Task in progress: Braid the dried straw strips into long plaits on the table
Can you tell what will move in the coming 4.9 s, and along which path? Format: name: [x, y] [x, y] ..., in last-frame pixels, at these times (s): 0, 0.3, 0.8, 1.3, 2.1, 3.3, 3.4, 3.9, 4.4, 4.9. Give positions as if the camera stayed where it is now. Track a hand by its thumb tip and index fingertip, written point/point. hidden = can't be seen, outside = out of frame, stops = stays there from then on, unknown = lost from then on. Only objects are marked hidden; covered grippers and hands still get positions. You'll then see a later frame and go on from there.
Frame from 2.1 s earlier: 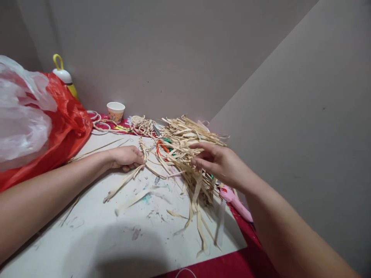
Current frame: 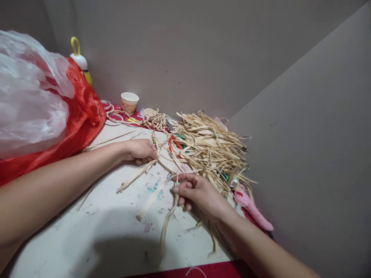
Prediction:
straw braid with loose ends: [157, 152] [156, 152] [157, 151] [157, 152] [158, 150] [161, 149] [161, 149] [165, 147] [169, 150] [167, 150]
long dried straw strip: [173, 189] [163, 189] [175, 181] [170, 186] [163, 187] [165, 189] [165, 189] [172, 191] stops
left hand: [162, 162]/[156, 161] [162, 162]/[154, 160] [160, 161]/[154, 159] [158, 158]/[156, 161] [161, 156]/[158, 159] [160, 154]/[158, 160] [159, 153]/[158, 160] [161, 159]/[165, 163] [171, 154]/[167, 159] [166, 154]/[162, 157]
right hand: [170, 188]/[174, 183] [158, 181]/[162, 182] [172, 166]/[170, 172] [164, 165]/[165, 172] [164, 149]/[163, 154] [159, 153]/[168, 158] [159, 153]/[166, 159] [161, 152]/[171, 156] [166, 151]/[177, 153] [164, 152]/[175, 155]

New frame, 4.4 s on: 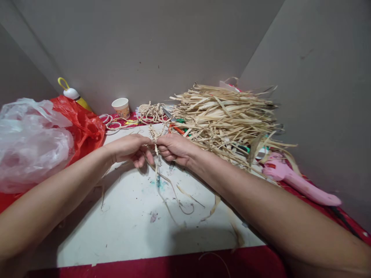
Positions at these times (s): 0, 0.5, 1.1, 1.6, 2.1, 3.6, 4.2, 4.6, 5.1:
straw braid with loose ends: [156, 144] [154, 145] [153, 146] [155, 145] [154, 144] [154, 144] [150, 142] stops
long dried straw strip: [170, 182] [170, 183] [170, 183] [170, 183] [177, 198] [126, 179] [130, 165] [128, 169] [137, 171]
left hand: [158, 147]/[156, 153] [155, 148]/[151, 152] [146, 155]/[138, 162] [143, 160]/[141, 167] [167, 194]/[169, 199] [151, 154]/[149, 156] [149, 145]/[148, 150] stops
right hand: [154, 146]/[164, 145] [153, 147]/[163, 147] [153, 150]/[154, 152] [153, 148]/[154, 151] [154, 148]/[155, 151] [153, 149]/[157, 150] [149, 148]/[156, 149] [148, 149]/[155, 151] [146, 147]/[159, 149]

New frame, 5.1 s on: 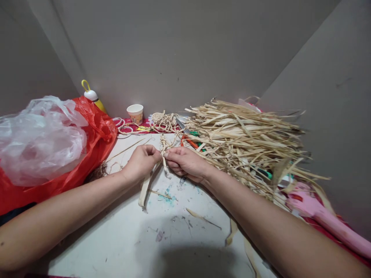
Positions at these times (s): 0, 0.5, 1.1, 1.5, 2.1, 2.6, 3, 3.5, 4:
long dried straw strip: [147, 179] [144, 180] [163, 186] [164, 186] hidden hidden hidden hidden hidden
left hand: [164, 155]/[160, 159] [162, 158]/[163, 161] [160, 159]/[164, 161] [164, 159]/[160, 165] [166, 170]/[164, 181] [156, 155]/[156, 156] [165, 160]/[162, 165] [159, 162]/[162, 170] [165, 161]/[161, 171]
right hand: [161, 156]/[174, 160] [161, 156]/[172, 162] [163, 154]/[171, 161] [162, 160]/[167, 165] [163, 159]/[171, 161] [161, 160]/[164, 161] [163, 163]/[167, 162] [163, 165]/[166, 168] [166, 167]/[165, 172]

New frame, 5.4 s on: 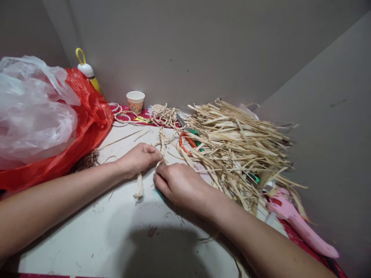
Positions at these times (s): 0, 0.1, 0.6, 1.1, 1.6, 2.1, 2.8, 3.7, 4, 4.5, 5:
left hand: [165, 157]/[162, 163] [165, 155]/[161, 161] [169, 156]/[161, 161] [161, 164]/[162, 168] [167, 165]/[171, 166] [156, 148]/[156, 152] [158, 159]/[161, 167] [160, 159]/[156, 165] [163, 160]/[155, 162] [166, 157]/[156, 159] [162, 161]/[163, 169]
right hand: [160, 177]/[165, 186] [158, 177]/[172, 190] [160, 155]/[167, 167] [164, 160]/[169, 167] [159, 158]/[171, 166] [161, 156]/[163, 162] [162, 163]/[164, 170] [159, 166]/[158, 177] [158, 177]/[163, 191] [159, 153]/[164, 165] [160, 160]/[170, 167]

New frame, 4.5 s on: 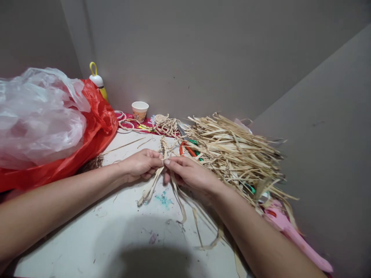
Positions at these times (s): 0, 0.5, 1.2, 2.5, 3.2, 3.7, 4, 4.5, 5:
left hand: [170, 164]/[161, 166] [166, 168]/[166, 176] [156, 182]/[161, 178] [162, 168]/[166, 176] [166, 169]/[162, 175] [165, 168]/[158, 172] [167, 167]/[163, 172] [168, 167]/[163, 171] [165, 169]/[164, 178]
right hand: [164, 161]/[168, 172] [164, 167]/[173, 174] [163, 168]/[174, 175] [163, 168]/[166, 176] [170, 172]/[173, 180] [163, 175]/[164, 187] [157, 183]/[168, 196] [162, 162]/[168, 175] [164, 168]/[175, 175]

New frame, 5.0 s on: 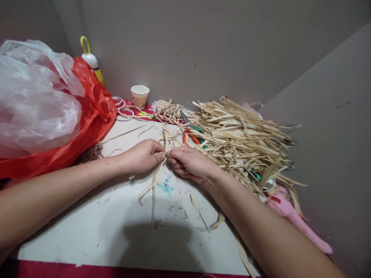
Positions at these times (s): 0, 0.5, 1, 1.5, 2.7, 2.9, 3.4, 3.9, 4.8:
straw braid with loose ends: [166, 149] [165, 148] [172, 157] [165, 148] [165, 146] stops
flat pale straw strip: hidden hidden hidden hidden hidden hidden hidden [243, 120] [234, 144]
left hand: [167, 157]/[166, 165] [158, 174]/[158, 167] [168, 152]/[166, 161] [165, 156]/[165, 161] [172, 155]/[162, 160] stops
right hand: [165, 155]/[177, 162] [165, 154]/[179, 162] [165, 153]/[167, 158] [164, 156]/[167, 162] [194, 133]/[196, 139] [244, 81]/[242, 86] [238, 99]/[240, 98] [281, 117]/[268, 112] [272, 136]/[251, 132]

